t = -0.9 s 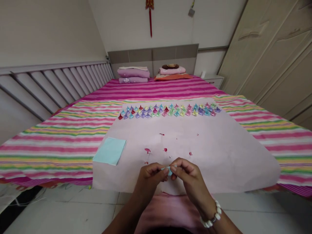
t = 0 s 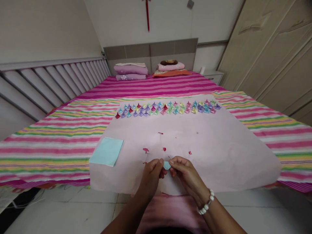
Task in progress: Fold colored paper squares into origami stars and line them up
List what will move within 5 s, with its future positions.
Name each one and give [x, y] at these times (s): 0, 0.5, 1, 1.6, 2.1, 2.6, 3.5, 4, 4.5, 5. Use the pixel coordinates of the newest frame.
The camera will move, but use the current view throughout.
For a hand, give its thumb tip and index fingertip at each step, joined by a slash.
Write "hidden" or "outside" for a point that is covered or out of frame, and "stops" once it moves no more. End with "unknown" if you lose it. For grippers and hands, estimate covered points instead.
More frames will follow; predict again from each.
small light blue origami star: [167, 165] [172, 148] [170, 135] [167, 134] [168, 133] [169, 133] stops
left hand: [165, 158]/[166, 171] [167, 154]/[169, 151] [168, 141]/[168, 141] [168, 141]/[170, 140] [164, 139]/[165, 139] [168, 140]/[170, 141] [166, 141]/[168, 141] [167, 140]/[169, 142] [167, 140]/[168, 140] [167, 139]/[167, 139]
right hand: [169, 161]/[172, 167] [173, 146]/[176, 154] [171, 139]/[170, 136] [170, 138]/[168, 139] [170, 139]/[170, 141] [171, 139]/[171, 141] [174, 139]/[173, 140] stops

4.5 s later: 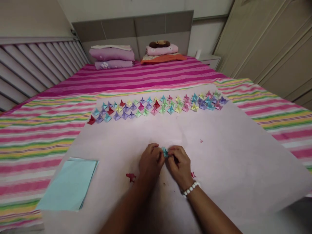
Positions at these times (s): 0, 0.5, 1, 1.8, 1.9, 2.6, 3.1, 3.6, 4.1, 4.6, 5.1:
small light blue origami star: [165, 152] [164, 152] [164, 151] [164, 153] [164, 152] [163, 147] [232, 104] [225, 106] [228, 108] stops
left hand: [160, 154]/[162, 153] [160, 152]/[161, 152] [159, 153]/[162, 152] [159, 154]/[165, 151] [160, 153]/[164, 150] [158, 149]/[157, 140] [157, 149]/[154, 141] [156, 150]/[154, 142] [158, 152]/[158, 143] [100, 178]/[84, 168] [84, 180]/[77, 171]
right hand: [171, 155]/[167, 155] [169, 153]/[166, 153] [168, 154]/[165, 154] [168, 155]/[164, 153] [169, 154]/[163, 153] [171, 150]/[169, 152] [229, 107]/[231, 104] [225, 107]/[228, 104] [194, 145]/[190, 138] [175, 185]/[175, 172] [174, 179]/[175, 166]

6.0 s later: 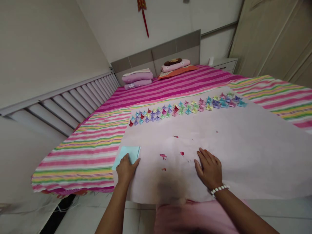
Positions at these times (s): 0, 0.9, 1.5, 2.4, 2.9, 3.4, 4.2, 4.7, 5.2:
light blue paper square: [126, 157] [123, 157] [115, 148] [194, 176] [191, 171] [188, 169] [193, 175] [204, 189] [189, 176]
left hand: [138, 158]/[128, 154] [129, 157]/[127, 154] [110, 152]/[114, 150] [186, 177]/[180, 162] [185, 174]/[186, 174] [184, 172]/[184, 174] [187, 174]/[192, 176] [196, 184]/[198, 186] [186, 174]/[186, 176]
right hand: [196, 159]/[196, 152] [196, 159]/[196, 152] [196, 159]/[196, 152] [199, 177]/[198, 178] [203, 175]/[204, 181] [202, 179]/[202, 183] [204, 180]/[204, 183] [206, 178]/[207, 180] [203, 198]/[198, 180]

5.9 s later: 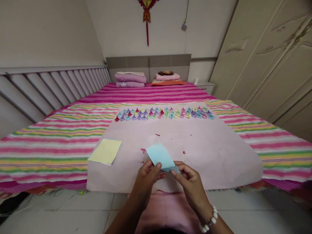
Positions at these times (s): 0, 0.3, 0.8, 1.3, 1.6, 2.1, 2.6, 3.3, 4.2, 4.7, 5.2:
light blue paper square: [162, 159] [162, 160] [170, 172] [171, 174] [172, 177] [172, 171] [168, 172] [170, 178] [166, 179] [166, 181] [166, 174]
left hand: [162, 162]/[163, 159] [165, 166]/[164, 164] [165, 171]/[160, 161] [164, 172]/[165, 167] [167, 173]/[167, 173] [165, 169]/[162, 179] [163, 169]/[162, 176] [166, 172]/[163, 179] [167, 176]/[165, 162] [161, 178]/[166, 167] [161, 165]/[170, 166]
right hand: [172, 171]/[172, 174] [170, 173]/[171, 168] [170, 169]/[167, 164] [170, 169]/[171, 171] [169, 169]/[170, 159] [176, 158]/[173, 160] [165, 171]/[170, 178] [170, 166]/[170, 170] [168, 173]/[162, 174] [172, 175]/[168, 170] [173, 182]/[170, 163]

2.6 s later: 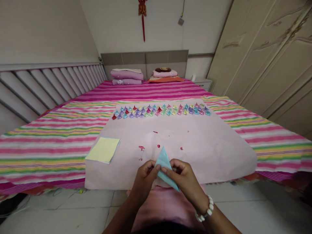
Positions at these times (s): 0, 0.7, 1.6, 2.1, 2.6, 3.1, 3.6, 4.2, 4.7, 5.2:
light blue paper square: [165, 168] [167, 173] [163, 175] [164, 177] [163, 170] [166, 164] [164, 169] [165, 168] [165, 166] [165, 166]
left hand: [161, 165]/[160, 172] [163, 168]/[161, 175] [165, 172]/[162, 158] [159, 175]/[164, 163] [159, 161]/[168, 162] [165, 174]/[169, 168] [161, 166]/[160, 178] [162, 174]/[158, 164] [161, 171]/[159, 165] [162, 171]/[157, 168]
right hand: [162, 167]/[168, 173] [168, 162]/[167, 166] [166, 169]/[160, 170] [170, 171]/[165, 166] [170, 177]/[168, 159] [167, 166]/[169, 168] [167, 167]/[168, 172] [168, 168]/[168, 162] [171, 170]/[170, 165] [170, 172]/[171, 170]

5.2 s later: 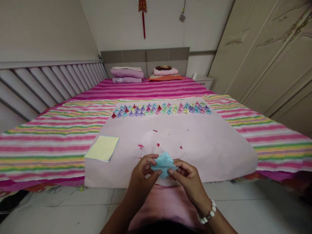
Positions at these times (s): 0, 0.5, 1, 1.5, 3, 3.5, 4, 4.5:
light blue paper square: [164, 164] [164, 165] [164, 170] [165, 173] [163, 163] [164, 169] [163, 166] [163, 169]
left hand: [160, 170]/[155, 166] [161, 171]/[162, 167] [163, 175]/[165, 175] [163, 180]/[166, 174] [158, 173]/[162, 170] [155, 174]/[162, 171] [156, 177]/[163, 171] [162, 174]/[164, 171]
right hand: [169, 171]/[170, 169] [169, 171]/[170, 169] [168, 174]/[168, 172] [170, 176]/[171, 177] [168, 173]/[168, 171] [169, 175]/[166, 173] [171, 174]/[168, 173] [168, 174]/[168, 168]

